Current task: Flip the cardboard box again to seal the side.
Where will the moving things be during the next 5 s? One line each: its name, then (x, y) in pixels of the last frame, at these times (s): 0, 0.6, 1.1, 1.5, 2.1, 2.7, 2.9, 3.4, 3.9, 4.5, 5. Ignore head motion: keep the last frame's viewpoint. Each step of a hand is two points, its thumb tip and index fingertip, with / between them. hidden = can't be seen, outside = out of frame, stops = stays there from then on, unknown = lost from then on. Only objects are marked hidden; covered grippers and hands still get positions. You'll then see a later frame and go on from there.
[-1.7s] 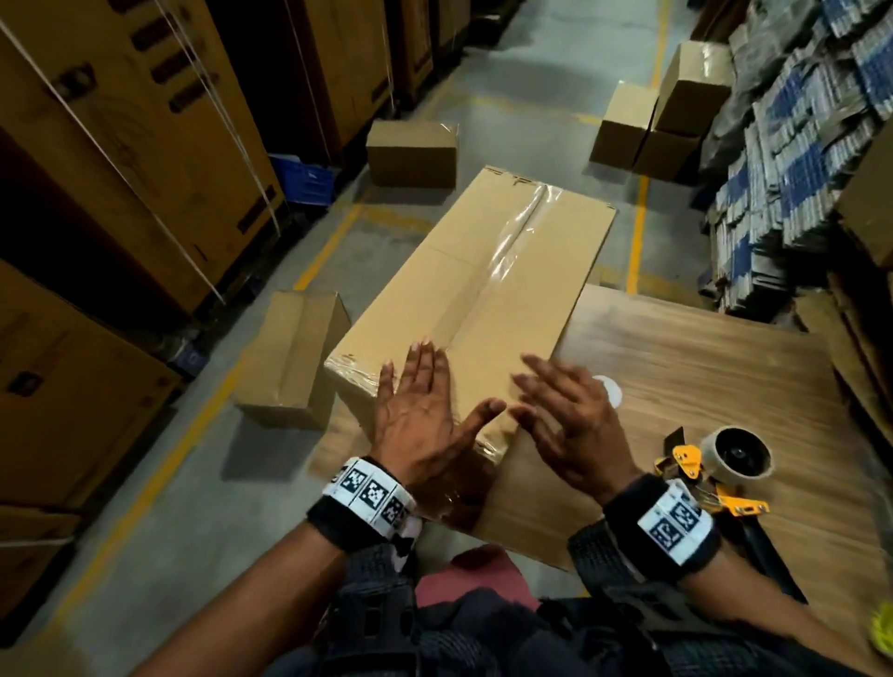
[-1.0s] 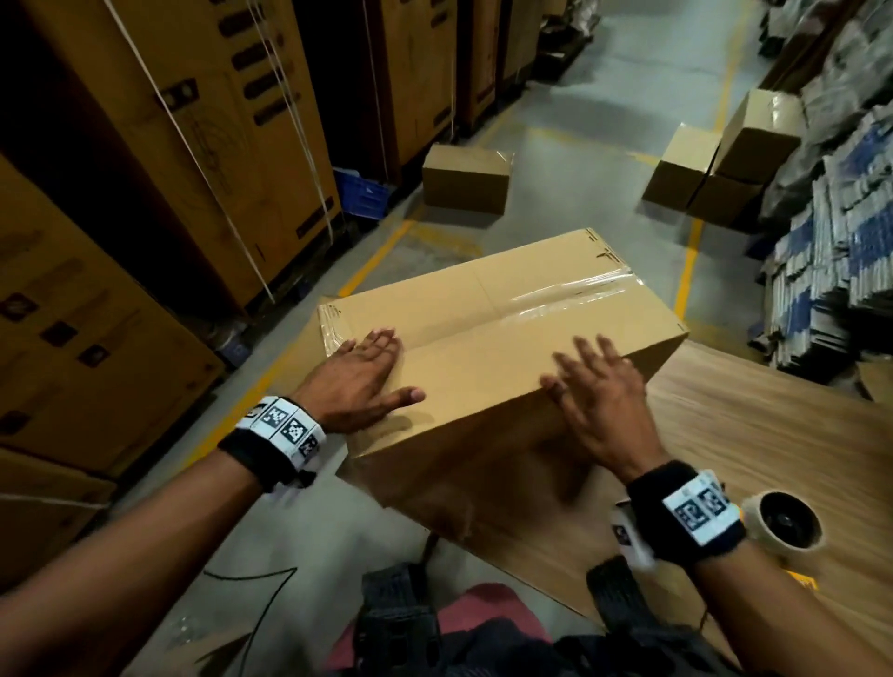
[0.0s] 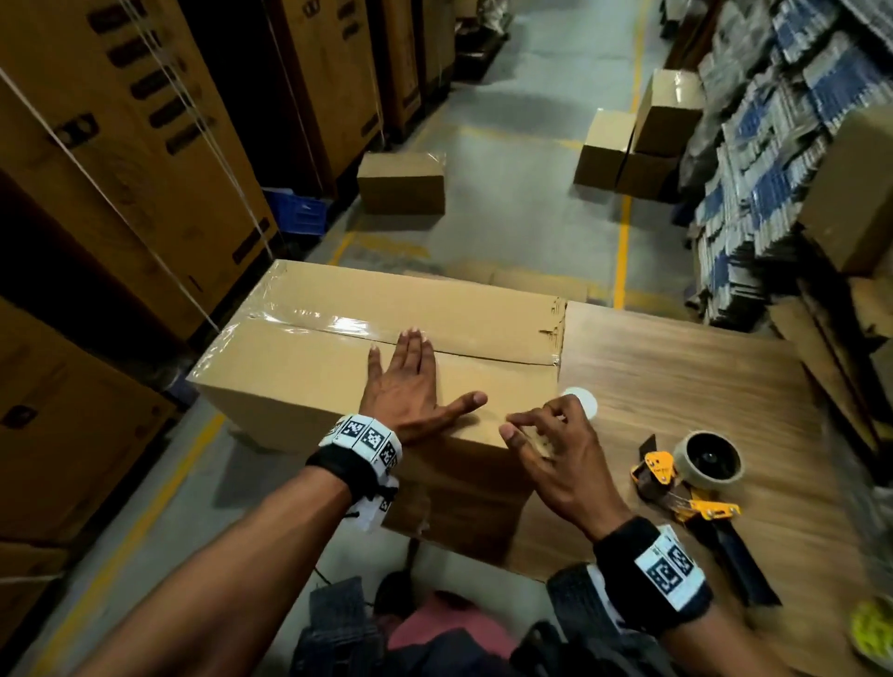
long taped cardboard box: (398, 360) (426, 376) (462, 339) (512, 323) (503, 312) stops
orange and black tape dispenser: (698, 491) (698, 491) (698, 491) (701, 485) (701, 493) (709, 358) (654, 344) (557, 311) (533, 309) (535, 316) (550, 344)
left hand: (481, 394)/(426, 338) (485, 453)/(486, 370) (536, 471)/(549, 404) (526, 445)/(561, 385) (571, 459)/(568, 395) (686, 381)/(621, 314) (606, 348)/(560, 307) (494, 381)/(472, 342) (446, 336)/(438, 319) (441, 355)/(459, 354) (460, 388)/(464, 386)
right hand: (507, 431)/(511, 425) (571, 378)/(581, 344) (587, 391)/(612, 364) (686, 473)/(704, 458) (710, 544)/(714, 556) (724, 450)/(701, 433) (670, 436)/(650, 422) (578, 402)/(578, 381) (558, 402)/(557, 375) (564, 405)/(563, 378) (574, 425)/(585, 397)

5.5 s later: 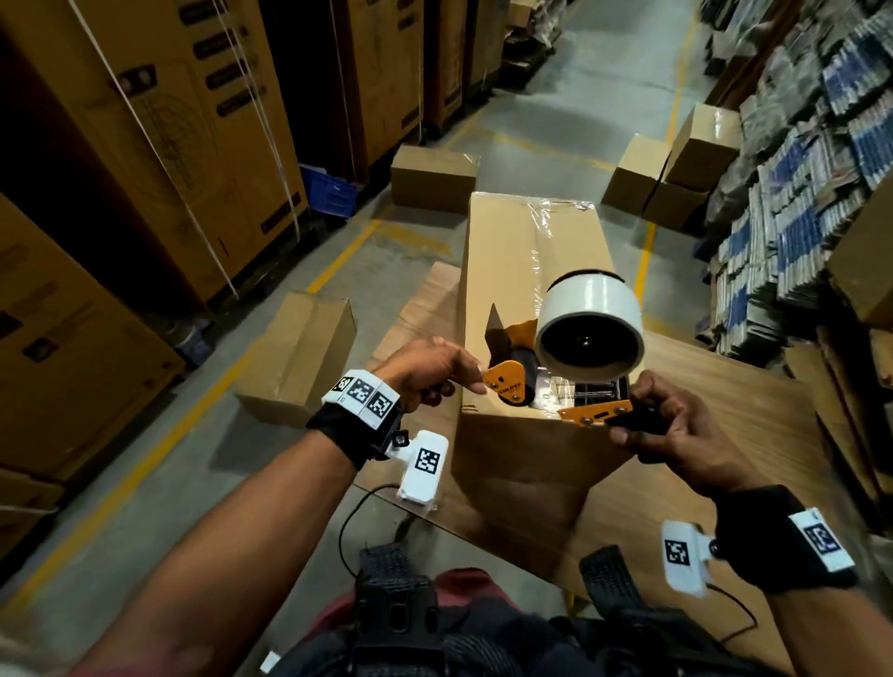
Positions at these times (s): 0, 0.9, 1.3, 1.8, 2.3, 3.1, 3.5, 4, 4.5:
long taped cardboard box: (537, 307) (537, 307) (537, 307) (537, 307) (537, 307) (549, 307) (548, 318) stops
orange and black tape dispenser: (575, 363) (557, 401) (554, 393) (562, 394) (565, 387) (560, 383) (676, 384) (683, 401) (679, 400)
left hand: (468, 382)/(476, 376) (434, 403)/(430, 411) (444, 406)/(441, 415) (461, 417)/(458, 432) (490, 490)/(455, 397) (499, 474)/(485, 406) (504, 464)/(489, 397) (511, 466)/(493, 398) (589, 492)/(601, 398)
right hand: (613, 436)/(645, 411) (624, 437)/(625, 416) (617, 436)/(628, 415) (620, 445)/(630, 415) (617, 442)/(630, 419) (620, 433)/(608, 420) (730, 438)/(715, 416) (733, 443)/(717, 419) (730, 445)/(712, 425)

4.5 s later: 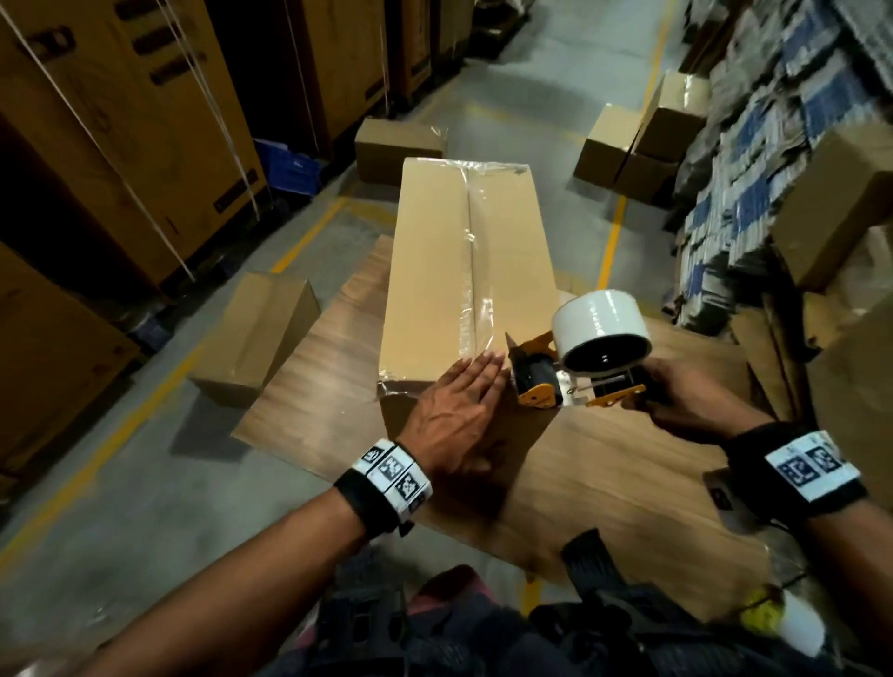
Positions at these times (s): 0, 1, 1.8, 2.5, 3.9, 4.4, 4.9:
long taped cardboard box: (467, 286) (479, 288) (482, 291) (484, 295) (504, 321) (494, 318) (479, 321)
orange and black tape dispenser: (586, 360) (648, 390) (642, 388) (639, 376) (620, 453) (621, 455) (632, 468)
left hand: (496, 453)/(506, 360) (508, 434)/(501, 362) (511, 434)/(503, 363) (514, 434)/(506, 365) (572, 370)/(582, 386) (554, 366)/(587, 373) (555, 383)/(585, 373)
right hand: (633, 402)/(614, 383) (697, 435)/(668, 409) (694, 442)/(664, 413) (701, 430)/(682, 414) (641, 519)/(642, 507) (642, 514)/(669, 492) (554, 410)/(583, 392)

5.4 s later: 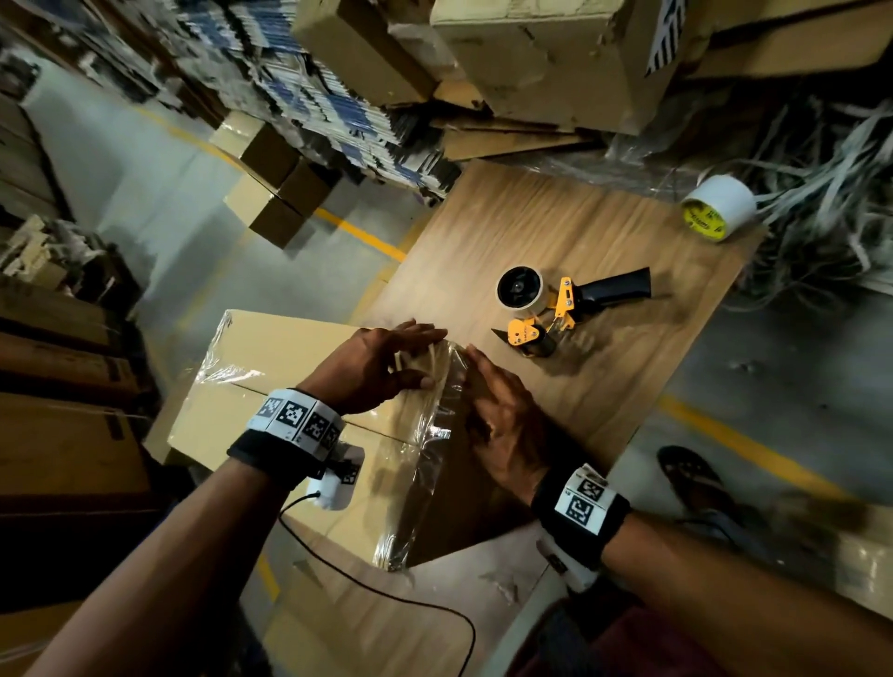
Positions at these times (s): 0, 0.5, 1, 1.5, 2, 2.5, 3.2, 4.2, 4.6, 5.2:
long taped cardboard box: (356, 436) (360, 436) (359, 437) (347, 429) (335, 435) (314, 434) (294, 450) (306, 451) (312, 449) (318, 455)
left hand: (434, 380)/(444, 327) (433, 381)/(444, 326) (431, 383)/(416, 321) (368, 409)/(353, 374) (336, 515)/(336, 504) (345, 543)/(338, 520) (383, 571)/(345, 521) (377, 582)/(347, 518) (391, 572)/(350, 519) (406, 565)/(349, 522)
right hand: (465, 413)/(450, 387) (471, 353)/(461, 340) (481, 347)/(473, 331) (447, 346)/(442, 335) (446, 385)/(415, 341) (442, 428)/(393, 366) (390, 515)/(344, 470) (384, 530)/(348, 490) (418, 537)/(359, 514) (404, 533)/(363, 510)

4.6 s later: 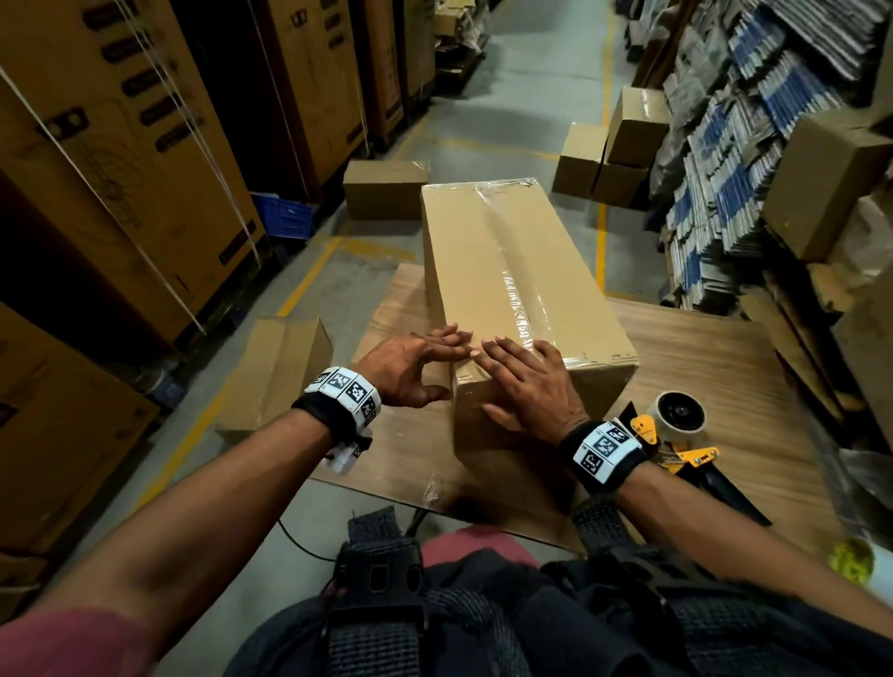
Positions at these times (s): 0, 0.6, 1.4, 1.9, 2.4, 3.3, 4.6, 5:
long taped cardboard box: (516, 296) (514, 302) (516, 297) (519, 293) (526, 283) (529, 286) (540, 283) (511, 284)
left hand: (446, 392)/(471, 345) (459, 400)/(471, 346) (477, 392)/(472, 346) (474, 385)/(471, 348) (477, 374)/(483, 355) (570, 372)/(551, 333) (540, 346)/(518, 326) (444, 331)/(436, 334)
right hand: (481, 402)/(480, 350) (480, 390)/(482, 352) (494, 383)/(484, 350) (495, 382)/(485, 348) (561, 370)/(557, 337) (607, 381)/(631, 334) (662, 357)/(639, 350) (601, 303)/(569, 329)

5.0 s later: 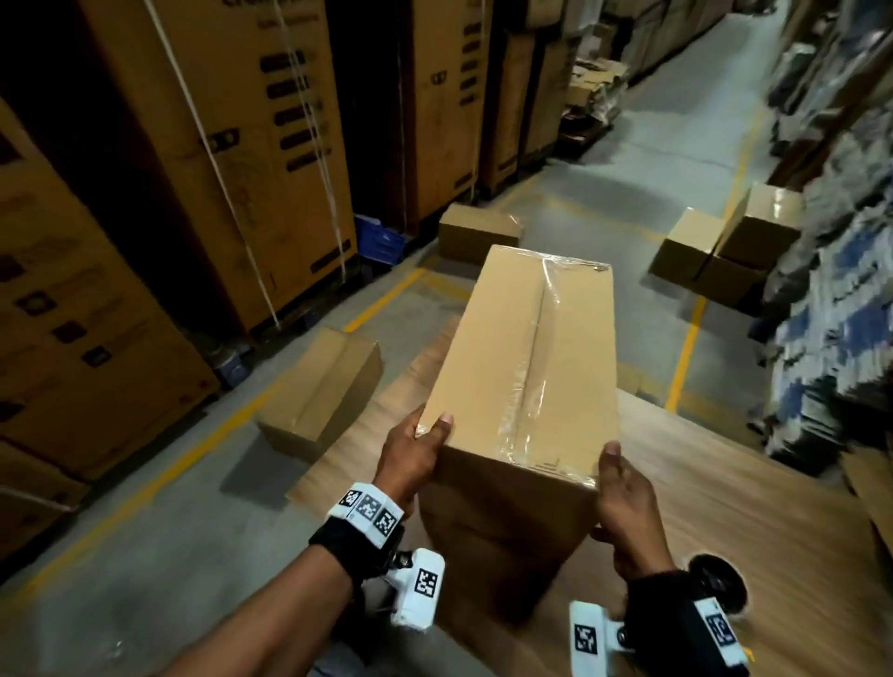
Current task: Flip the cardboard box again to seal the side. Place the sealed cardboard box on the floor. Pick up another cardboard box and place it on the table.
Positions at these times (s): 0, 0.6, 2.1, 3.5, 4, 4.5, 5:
long taped cardboard box: (527, 384) (269, 219) (263, 323) (286, 319) hidden hidden hidden
left hand: (450, 410)/(445, 408) (229, 251)/(231, 254) (244, 363)/(224, 368) (502, 473)/(510, 468) outside unknown
right hand: (620, 436)/(587, 447) (313, 261)/(325, 270) (274, 384)/(283, 383) (612, 533)/(609, 527) outside unknown

